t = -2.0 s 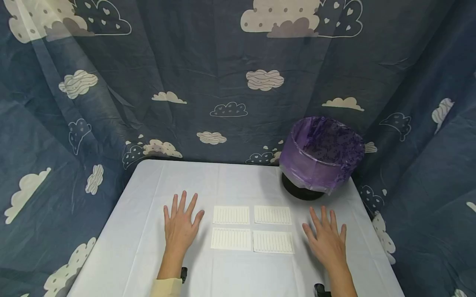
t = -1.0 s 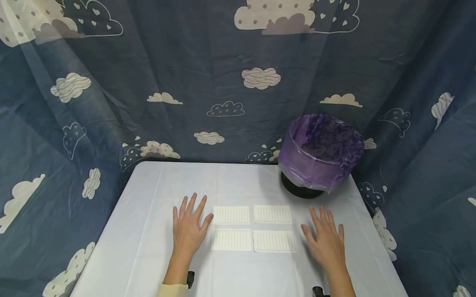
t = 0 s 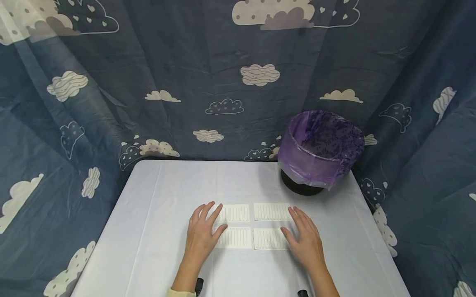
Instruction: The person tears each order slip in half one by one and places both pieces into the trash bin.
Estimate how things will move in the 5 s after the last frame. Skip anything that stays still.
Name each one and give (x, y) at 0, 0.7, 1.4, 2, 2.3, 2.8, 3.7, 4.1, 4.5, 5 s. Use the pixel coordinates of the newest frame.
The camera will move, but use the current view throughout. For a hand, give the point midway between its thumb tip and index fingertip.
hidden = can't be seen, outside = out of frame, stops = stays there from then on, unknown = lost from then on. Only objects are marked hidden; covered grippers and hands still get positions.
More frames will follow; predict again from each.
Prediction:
left hand: (231, 213) (238, 223) (239, 229) (239, 232) (240, 233) (239, 232) (240, 233) (241, 233) (241, 229) (244, 227)
right hand: (292, 217) (273, 223) (260, 227) (251, 229) (248, 231) (244, 231) (241, 230) (241, 230) (243, 228) (245, 225)

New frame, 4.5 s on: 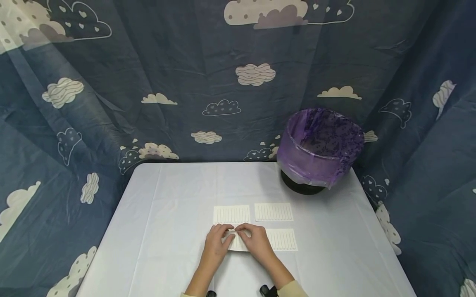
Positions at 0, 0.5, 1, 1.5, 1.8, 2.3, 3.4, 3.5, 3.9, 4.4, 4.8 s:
white lined order slip: (236, 242) (238, 239) (244, 234) (256, 219) (260, 215) (258, 211) stops
left hand: (241, 230) (244, 228) (251, 221) (263, 207) (265, 202) (265, 198) (263, 197) stops
right hand: (243, 230) (245, 227) (252, 220) (264, 206) (267, 201) (266, 197) (268, 196) (268, 196) (269, 195) stops

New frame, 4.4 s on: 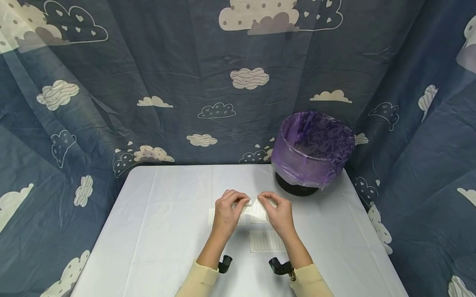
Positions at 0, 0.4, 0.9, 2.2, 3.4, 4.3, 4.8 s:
white lined order slip: (253, 210) (254, 211) (252, 211) (241, 209) (256, 191) (291, 155) (303, 145)
half of a white order slip: hidden hidden hidden (266, 210) (283, 200) (312, 163) (319, 151)
left hand: (256, 198) (255, 198) (253, 198) (249, 198) (263, 182) (298, 146) (311, 134)
right hand: (265, 196) (267, 195) (271, 195) (277, 195) (294, 184) (325, 147) (334, 135)

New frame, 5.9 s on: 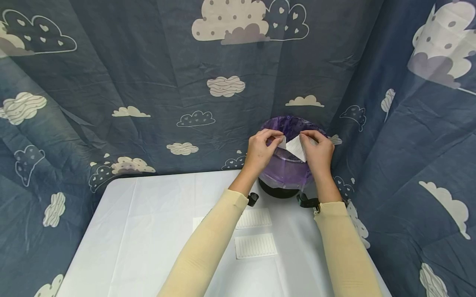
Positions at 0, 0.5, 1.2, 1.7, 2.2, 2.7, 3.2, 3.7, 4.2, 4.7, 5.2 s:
white lined order slip: (282, 144) (275, 151) stops
left hand: (289, 136) (286, 137) (280, 144) (268, 163) (263, 180) (258, 195) (254, 208) (258, 218) (260, 225) (262, 234) (262, 236)
right hand: (307, 133) (308, 133) (303, 139) (294, 156) (286, 179) (279, 195) (273, 208) (270, 221) (268, 228) (267, 232) (266, 234)

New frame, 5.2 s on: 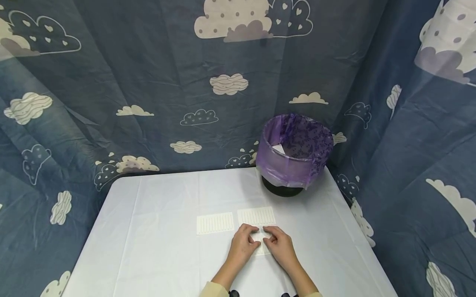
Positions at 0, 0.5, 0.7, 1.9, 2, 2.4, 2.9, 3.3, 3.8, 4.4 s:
white lined order slip: (261, 246) (261, 246) (261, 246) (261, 244) (261, 244) (260, 244) (252, 232) (245, 219) (241, 208) (238, 204)
left hand: (265, 235) (265, 234) (264, 235) (266, 236) (266, 236) (266, 236) (258, 225) (252, 213) (247, 201) (245, 197)
right hand: (270, 232) (268, 233) (268, 234) (268, 235) (268, 235) (267, 236) (260, 224) (253, 212) (249, 202) (247, 197)

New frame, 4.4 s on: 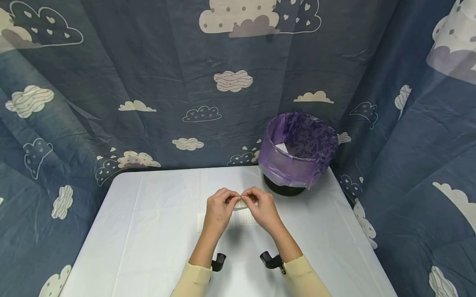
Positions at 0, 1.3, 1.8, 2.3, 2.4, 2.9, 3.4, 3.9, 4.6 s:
right hand: (249, 196) (251, 198) (251, 197) (252, 197) (252, 197) (253, 196) (255, 196) (256, 196) (261, 196)

